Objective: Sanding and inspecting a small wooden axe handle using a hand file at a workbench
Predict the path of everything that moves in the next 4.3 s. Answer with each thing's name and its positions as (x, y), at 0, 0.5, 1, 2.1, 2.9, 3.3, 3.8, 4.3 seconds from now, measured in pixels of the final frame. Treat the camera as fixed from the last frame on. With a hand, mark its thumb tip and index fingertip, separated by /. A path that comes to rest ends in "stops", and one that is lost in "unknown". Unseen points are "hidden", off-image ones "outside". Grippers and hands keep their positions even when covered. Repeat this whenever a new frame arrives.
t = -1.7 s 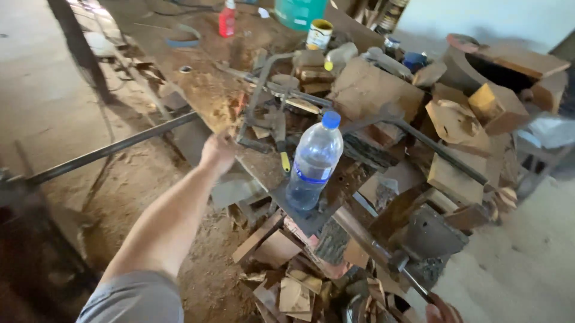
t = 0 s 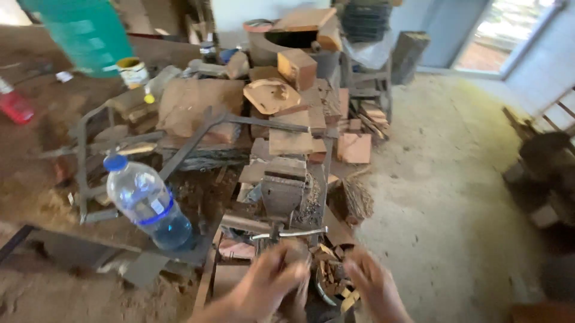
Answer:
small rusty axe head: (296, 267) outside outside hidden hidden hidden hidden hidden
left hand: (300, 257)/(300, 263) outside outside unknown

